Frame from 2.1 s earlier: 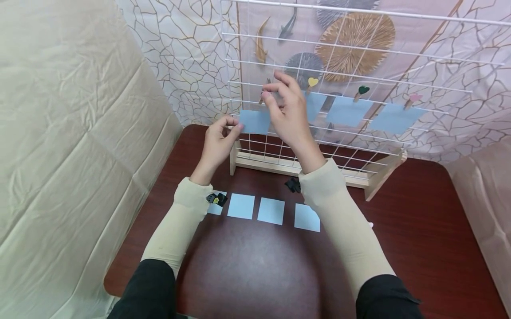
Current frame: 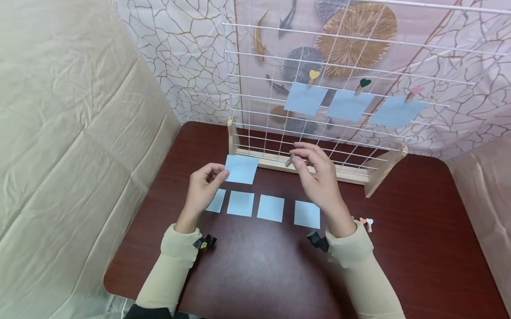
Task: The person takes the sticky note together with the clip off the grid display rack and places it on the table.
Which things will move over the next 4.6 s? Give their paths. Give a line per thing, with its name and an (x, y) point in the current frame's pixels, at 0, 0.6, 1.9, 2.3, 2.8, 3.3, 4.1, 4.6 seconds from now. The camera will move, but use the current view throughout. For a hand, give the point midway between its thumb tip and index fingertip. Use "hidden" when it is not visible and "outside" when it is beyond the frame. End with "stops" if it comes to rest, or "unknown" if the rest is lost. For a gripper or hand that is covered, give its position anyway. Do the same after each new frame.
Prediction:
light blue sticky note: (241, 169) (237, 176) (225, 195) (220, 200) (215, 205) (212, 211) (209, 217) (206, 219)
teal heart wooden clip: (290, 160) (303, 170) (319, 196) (325, 203) (330, 212) (334, 219) (334, 230) (334, 234)
left hand: (232, 172) (229, 178) (219, 196) (214, 201) (209, 205) (207, 210) (204, 216) (201, 219)
right hand: (297, 155) (311, 164) (327, 190) (332, 197) (338, 205) (342, 213) (340, 221) (339, 227)

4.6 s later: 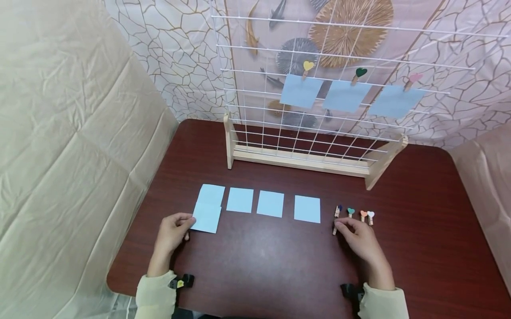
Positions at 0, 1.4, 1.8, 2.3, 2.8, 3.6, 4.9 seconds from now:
light blue sticky note: (205, 217) (203, 220) (203, 222) (202, 222) (202, 225) (204, 239) (204, 239)
left hand: (201, 217) (197, 221) (197, 220) (196, 220) (197, 220) (201, 210) (249, 158)
right hand: (339, 221) (338, 222) (336, 221) (336, 222) (338, 221) (347, 214) (333, 142)

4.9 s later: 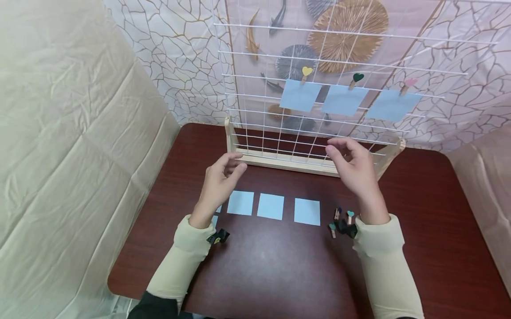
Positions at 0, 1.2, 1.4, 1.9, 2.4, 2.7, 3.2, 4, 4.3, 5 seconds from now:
left hand: (250, 161) (264, 134) (266, 130) (271, 120) (272, 113) (276, 109) (281, 103) (286, 97) (289, 99) (290, 102)
right hand: (332, 145) (324, 103) (325, 96) (318, 85) (313, 78) (313, 75) (310, 71) stops

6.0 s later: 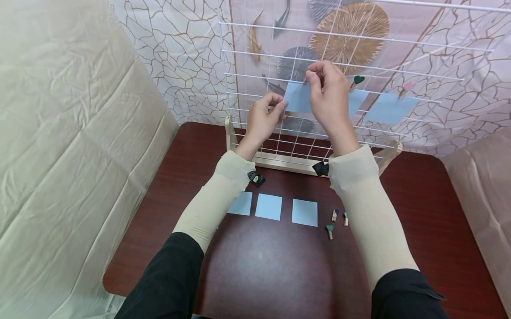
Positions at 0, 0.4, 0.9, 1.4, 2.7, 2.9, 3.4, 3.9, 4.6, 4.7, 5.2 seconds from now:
light blue sticky note: (299, 97) (296, 98) (294, 102) (292, 106) (287, 127) (285, 129) (277, 138) (277, 149) (266, 160) (263, 162) (255, 170)
yellow heart wooden clip: (306, 78) (307, 80) (308, 81) (309, 89) (315, 114) (317, 118) (324, 129) (324, 140) (325, 151) (325, 152) (330, 163)
left hand: (291, 104) (287, 104) (285, 107) (282, 112) (276, 133) (275, 135) (268, 144) (267, 154) (258, 163) (256, 164) (247, 172)
right hand: (314, 71) (314, 72) (316, 74) (315, 81) (323, 108) (325, 112) (331, 124) (332, 133) (333, 144) (332, 146) (337, 157)

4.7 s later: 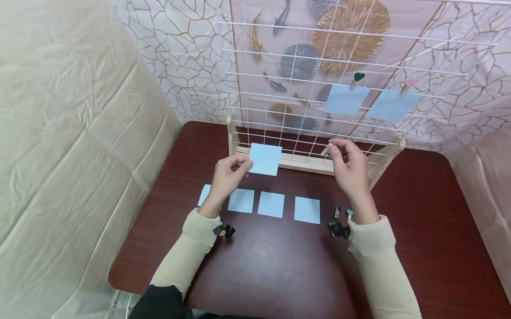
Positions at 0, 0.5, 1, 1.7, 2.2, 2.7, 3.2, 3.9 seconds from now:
light blue sticky note: (264, 159) (256, 168) (245, 181) (241, 194) (241, 204) (240, 210) (238, 214) (236, 223)
yellow heart wooden clip: (327, 150) (331, 160) (336, 176) (339, 192) (343, 206) (344, 215) (345, 225) (346, 230)
left hand: (257, 162) (249, 170) (240, 184) (235, 197) (235, 206) (235, 212) (233, 217) (232, 223)
right hand: (334, 144) (338, 154) (343, 171) (346, 186) (349, 198) (350, 207) (349, 218) (348, 224)

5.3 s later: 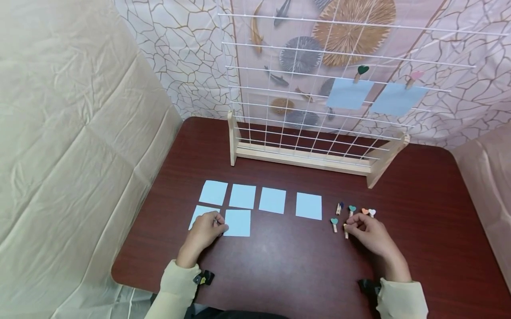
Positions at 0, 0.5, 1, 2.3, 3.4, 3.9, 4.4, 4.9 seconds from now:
left hand: (231, 224) (232, 223) (235, 219) (277, 150) (298, 127) (308, 118) (311, 113) (320, 110)
right hand: (349, 224) (351, 222) (353, 216) (367, 130) (374, 96) (374, 80) (370, 73) (368, 68)

